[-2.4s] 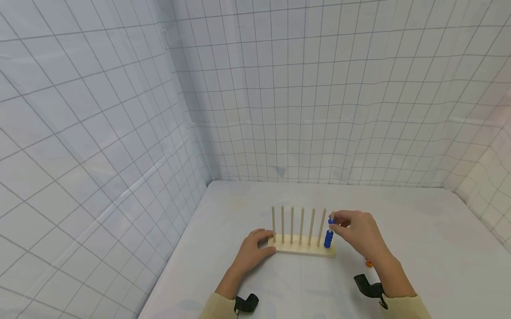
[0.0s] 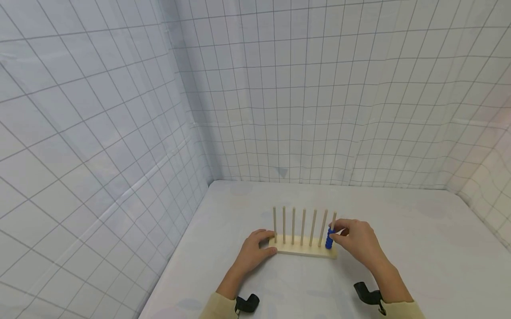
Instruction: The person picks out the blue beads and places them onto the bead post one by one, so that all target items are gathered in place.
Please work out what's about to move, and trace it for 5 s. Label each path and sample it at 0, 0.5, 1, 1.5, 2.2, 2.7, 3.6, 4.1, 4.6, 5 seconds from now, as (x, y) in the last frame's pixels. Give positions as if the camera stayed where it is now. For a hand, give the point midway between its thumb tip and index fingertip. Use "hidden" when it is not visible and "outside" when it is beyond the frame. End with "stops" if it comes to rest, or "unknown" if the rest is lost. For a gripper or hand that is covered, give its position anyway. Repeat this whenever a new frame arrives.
blue bead: hidden hidden (379, 261) (379, 261) (379, 261) (379, 260) (380, 261) (380, 256) (373, 252) (366, 244)
right hand: (322, 233) (330, 231) (350, 236) (365, 243) (369, 254) (368, 260) (367, 263) (367, 258) (360, 252) (354, 243)

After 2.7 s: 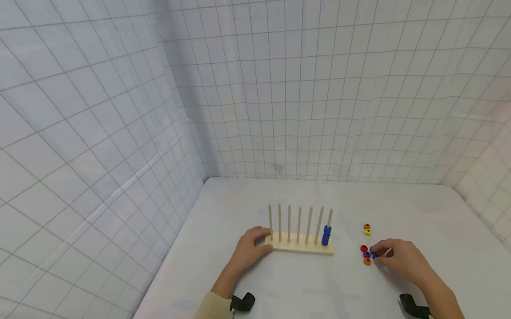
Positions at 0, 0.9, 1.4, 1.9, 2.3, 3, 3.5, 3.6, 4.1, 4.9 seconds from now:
blue bead: (375, 256) (376, 257) (376, 252) (370, 249) (363, 241) (360, 223) (355, 212) (354, 211) (352, 205) (339, 203)
right hand: (364, 257) (364, 259) (364, 254) (356, 249) (350, 240) (347, 222) (343, 211) (342, 210) (339, 205) (327, 202)

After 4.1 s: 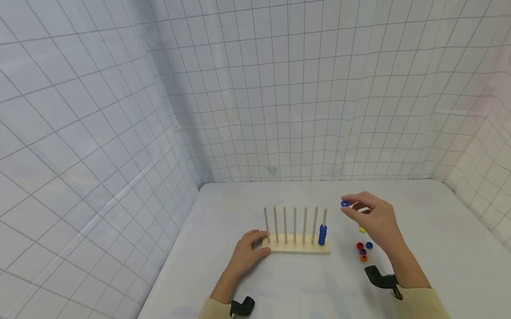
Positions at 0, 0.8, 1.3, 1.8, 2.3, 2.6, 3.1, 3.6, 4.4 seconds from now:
blue bead: (345, 203) (333, 202) (329, 204) (327, 205) (327, 205) (326, 207) (325, 209) (325, 212) (325, 217)
right hand: (333, 204) (321, 202) (318, 204) (317, 205) (316, 206) (315, 207) (315, 209) (315, 211) (314, 216)

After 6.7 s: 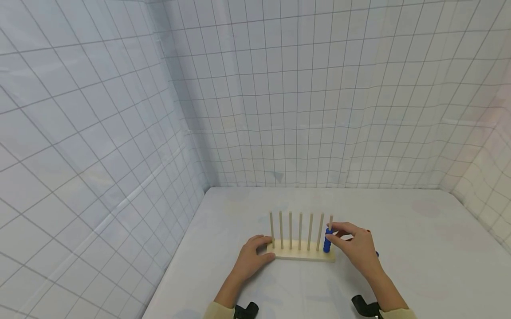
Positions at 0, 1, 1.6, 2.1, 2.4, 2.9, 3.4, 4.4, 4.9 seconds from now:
blue bead: (377, 254) (377, 254) (377, 254) (377, 254) (375, 254) (375, 253) (376, 251) (371, 243) (362, 240)
right hand: (319, 230) (355, 232) (367, 238) (366, 249) (364, 253) (364, 256) (366, 253) (360, 243) (350, 241)

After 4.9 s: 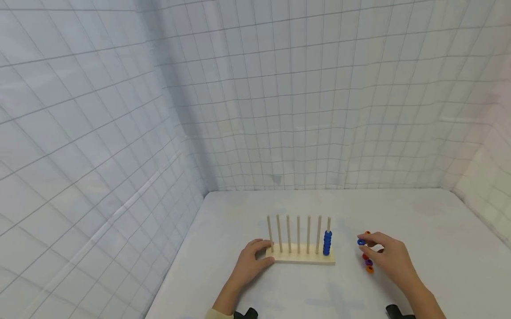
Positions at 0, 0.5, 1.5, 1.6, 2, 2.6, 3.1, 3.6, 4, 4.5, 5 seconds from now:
blue bead: (362, 242) (355, 235) (344, 223) (343, 221) (341, 219) (339, 215) (336, 213) (332, 214) (330, 216) stops
right hand: (350, 243) (344, 235) (334, 224) (333, 223) (331, 219) (329, 216) (325, 213) (321, 214) (320, 216) stops

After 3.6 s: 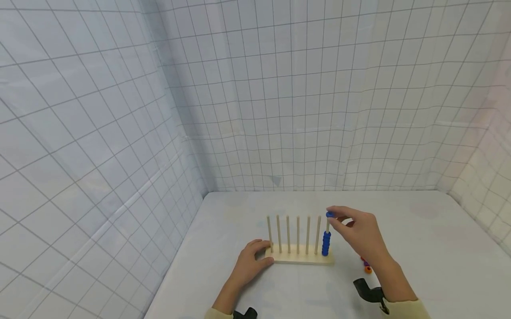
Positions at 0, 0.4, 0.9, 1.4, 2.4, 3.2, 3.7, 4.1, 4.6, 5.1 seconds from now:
blue bead: (331, 214) (329, 216) (329, 218) (329, 220) (328, 224) (328, 227) stops
right hand: (320, 215) (319, 217) (318, 218) (318, 220) (318, 223) (319, 227) (319, 228) (319, 229) (319, 231) (327, 226)

